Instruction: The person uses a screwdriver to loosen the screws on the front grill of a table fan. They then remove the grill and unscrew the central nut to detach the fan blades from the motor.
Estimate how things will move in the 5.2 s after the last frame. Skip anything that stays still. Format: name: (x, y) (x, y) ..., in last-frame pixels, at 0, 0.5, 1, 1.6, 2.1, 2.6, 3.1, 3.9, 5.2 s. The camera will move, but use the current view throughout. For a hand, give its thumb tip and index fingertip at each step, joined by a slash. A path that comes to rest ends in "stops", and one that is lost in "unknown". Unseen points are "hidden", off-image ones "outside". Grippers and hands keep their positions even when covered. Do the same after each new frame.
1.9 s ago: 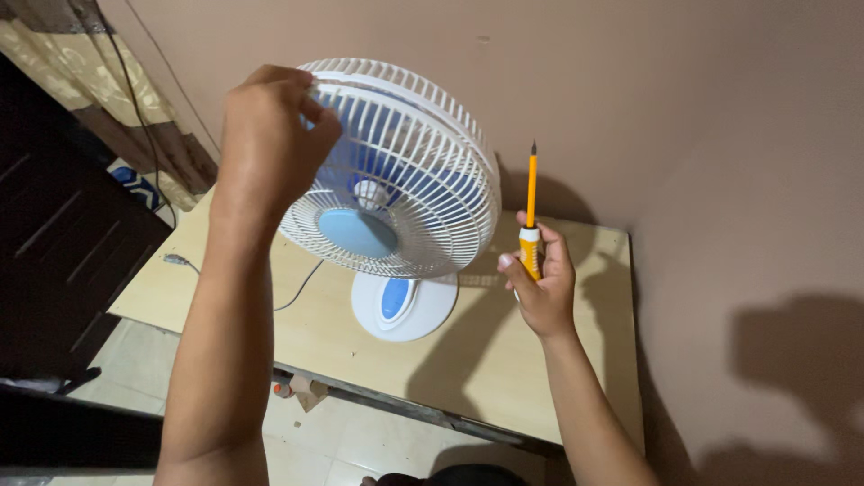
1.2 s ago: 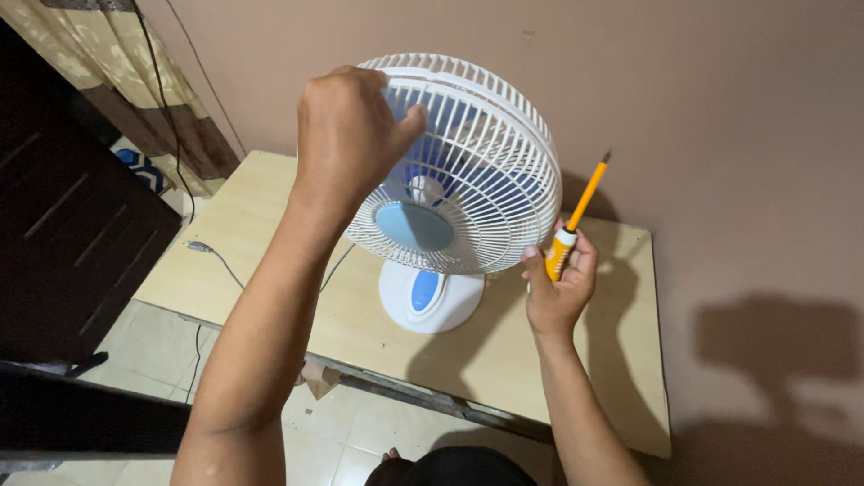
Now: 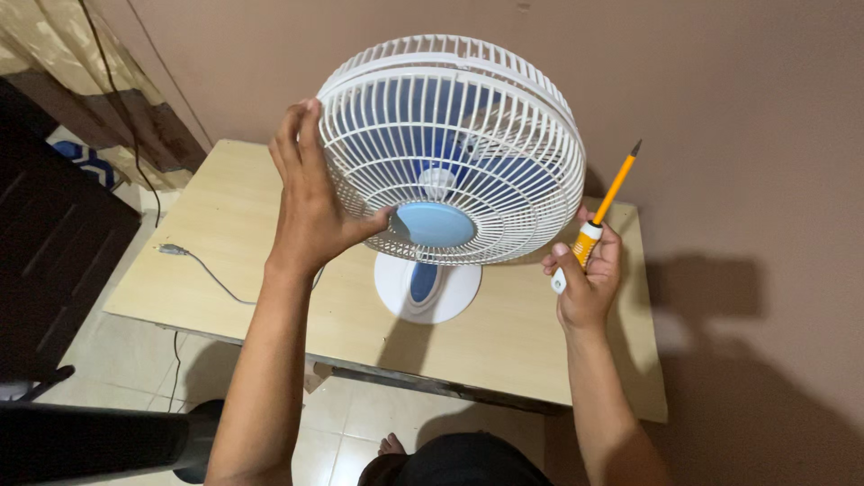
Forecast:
orange and white screwdriver: (593, 227) (595, 235) (511, 321) (503, 313) (496, 303) (533, 294) (472, 332) (450, 323) (425, 311)
left hand: (395, 216)/(315, 102) (396, 206)/(304, 119) (389, 205)/(298, 109) (391, 205)/(298, 109) (384, 202)/(298, 109) (385, 200)/(296, 107) (386, 203)/(300, 108) (388, 206)/(291, 108) (383, 207)/(288, 110)
right hand: (559, 246)/(586, 220) (563, 257)/(589, 231) (509, 335)/(508, 313) (508, 325)/(498, 305) (489, 318)/(497, 299) (533, 307)/(534, 287) (467, 348)/(471, 327) (446, 332)/(447, 318) (426, 317)/(419, 304)

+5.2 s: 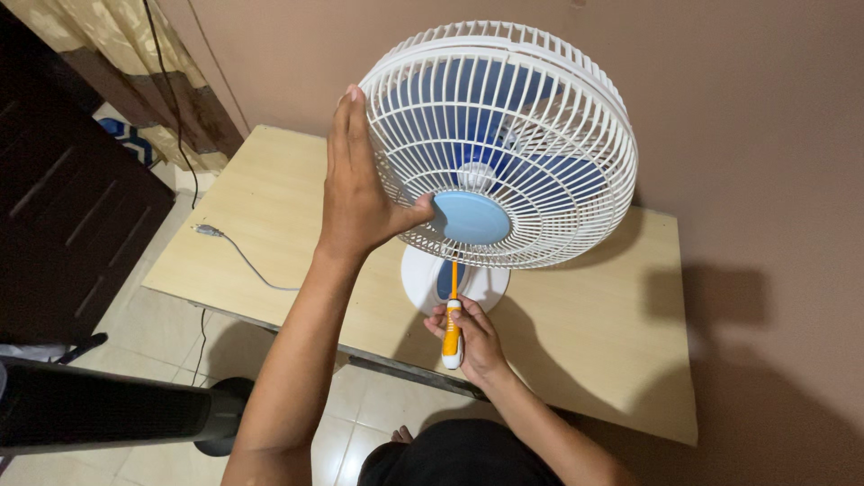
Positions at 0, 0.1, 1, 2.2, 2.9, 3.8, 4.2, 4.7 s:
orange and white screwdriver: (454, 306) (453, 307) (458, 311) (445, 301) (473, 299) (576, 295) (615, 239) (613, 235)
left hand: (431, 197)/(353, 93) (432, 197)/(354, 94) (430, 197)/(354, 92) (430, 193)/(355, 92) (433, 198)/(359, 96) (429, 198)/(342, 97) (425, 209)/(320, 184) (456, 242)/(402, 218)
right hand: (454, 313)/(447, 299) (453, 314)/(448, 299) (458, 319)/(455, 303) (443, 304)/(440, 293) (467, 308)/(472, 292) (540, 280)/(559, 280) (573, 221)/(631, 192) (581, 213)/(636, 177)

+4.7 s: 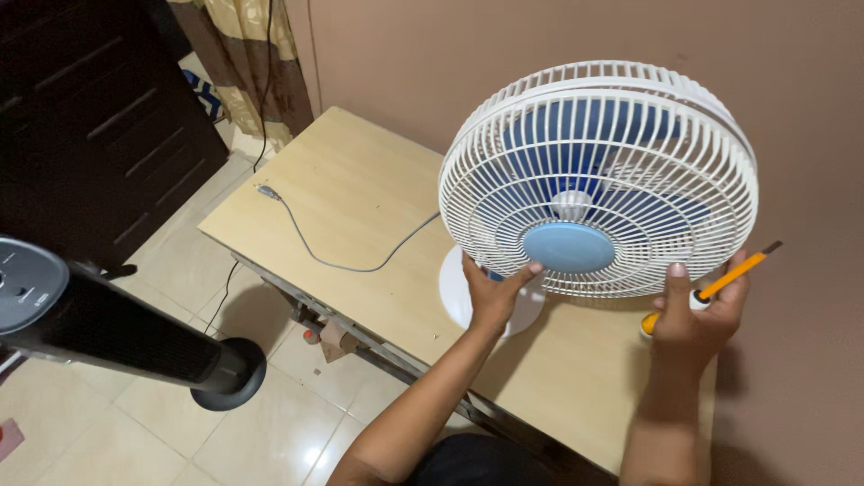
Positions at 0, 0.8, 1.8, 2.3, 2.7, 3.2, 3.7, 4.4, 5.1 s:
orange and white screwdriver: (705, 294) (654, 328) (456, 254) (452, 246) (443, 239) (437, 243) (454, 243) (550, 364) (529, 391)
white front fan grill with blue cap: (571, 239) (594, 240) (588, 234) (588, 234) (587, 231) (586, 231) (583, 227) (587, 237) (573, 236)
left hand: (537, 267)/(482, 233) (549, 269)/(511, 256) (541, 285)/(496, 246) (537, 276)/(488, 240) (540, 274)/(489, 236) (545, 272)/(491, 234) (550, 273)/(492, 232) (547, 257)/(493, 229) (538, 261)/(487, 255)
right hand: (677, 267)/(737, 245) (683, 319)/(662, 303) (465, 235)/(453, 239) (463, 229)/(447, 228) (451, 217)/(444, 221) (436, 217)/(445, 228) (458, 216)/(447, 219) (551, 339)/(531, 335) (522, 371)/(518, 371)

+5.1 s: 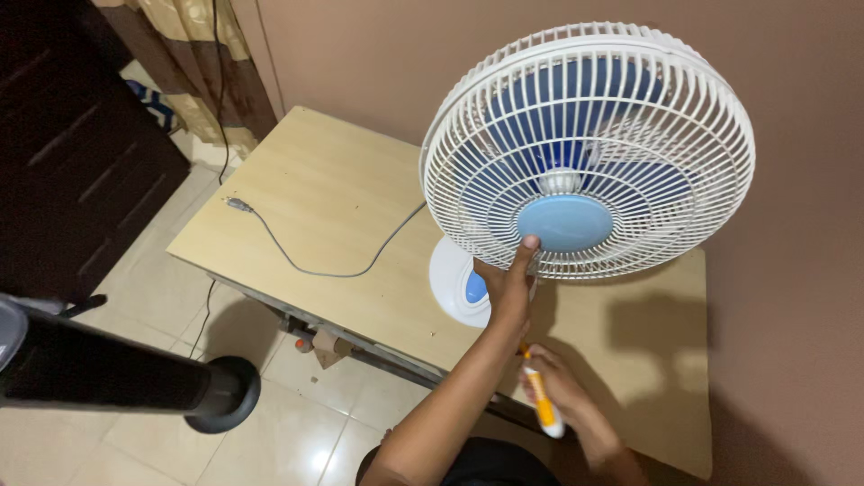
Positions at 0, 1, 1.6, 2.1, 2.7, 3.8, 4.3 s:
orange and white screwdriver: (533, 375) (425, 289) (430, 286) (531, 378) (700, 304) (721, 342) (742, 379)
white front fan grill with blue cap: (566, 216) (553, 215) (551, 215) (558, 220) (553, 227) (557, 285) (534, 393)
white table fan with blue blades: (567, 162) (558, 160) (551, 160) (554, 164) (560, 172) (545, 188) (545, 188)
left hand: (534, 246)/(478, 244) (525, 236)/(475, 236) (521, 233)/(498, 233) (529, 239)/(487, 242) (528, 248)/(482, 250) (535, 320)/(485, 293) (361, 441)/(413, 380)
right hand: (524, 357)/(519, 357) (435, 274)/(422, 271) (428, 273)/(429, 275) (521, 343)/(515, 344) (699, 277)/(707, 240) (709, 341)/(705, 302) (682, 411)/(701, 376)

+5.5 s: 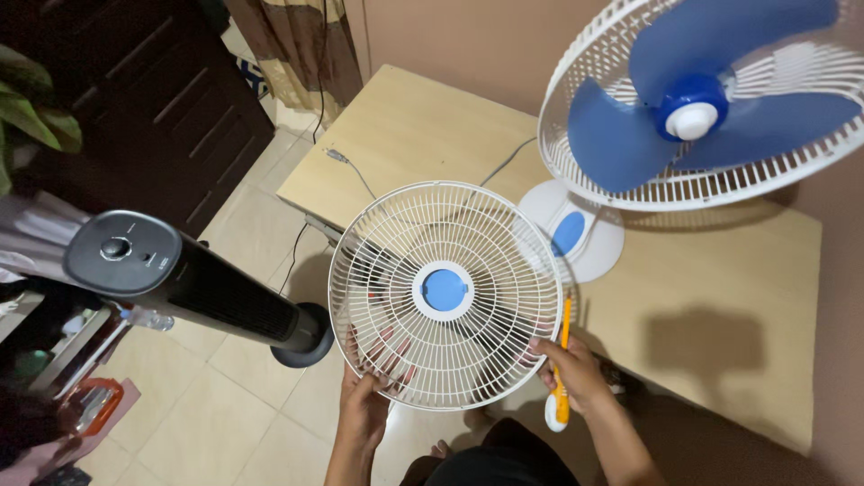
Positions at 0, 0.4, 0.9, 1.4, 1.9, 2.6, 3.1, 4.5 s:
orange and white screwdriver: (562, 358) (522, 299) (478, 224) (455, 197) (441, 188) (467, 234) (512, 282) (675, 320)
white front fan grill with blue cap: (444, 290) (425, 238) (402, 160) (399, 132) stops
left hand: (383, 384)/(360, 326) (379, 313)/(369, 301) (372, 241)/(359, 239) (368, 195)/(362, 191) (368, 185)/(364, 181) (371, 202)/(366, 204) (444, 243)/(424, 236) (506, 304)/(498, 291)
right hand: (535, 342)/(533, 344) (502, 292)/(500, 288) (465, 221)/(465, 217) (446, 189)/(447, 187) (435, 179)/(437, 177) (458, 217)/(457, 226) (495, 276)/(495, 273) (668, 316)/(667, 306)

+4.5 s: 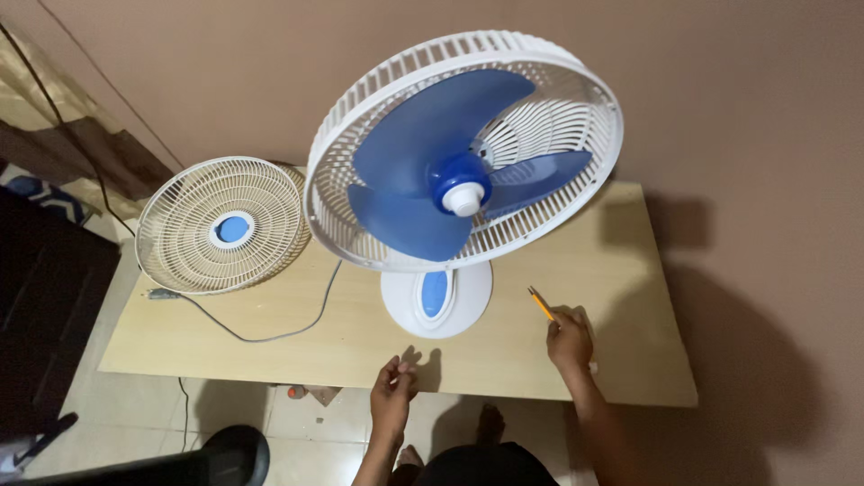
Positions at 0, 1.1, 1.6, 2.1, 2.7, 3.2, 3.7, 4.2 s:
orange and white screwdriver: (558, 324) (567, 304) (573, 295) (570, 294) (570, 294) (570, 294) (570, 294) hidden
left hand: (406, 373)/(397, 358) (424, 311)/(398, 282) (418, 299)/(387, 262) (442, 243)/(426, 201) (446, 216)/(410, 180) (450, 212)/(427, 181) (453, 224)/(429, 181) (453, 218)/(434, 182)
right hand: (553, 319)/(549, 311) (552, 295)/(554, 286) (543, 277)/(557, 260) (458, 234)/(490, 198) (434, 206)/(462, 198) (437, 212)/(463, 205) (481, 191)/(438, 221) (474, 189)/(454, 224)

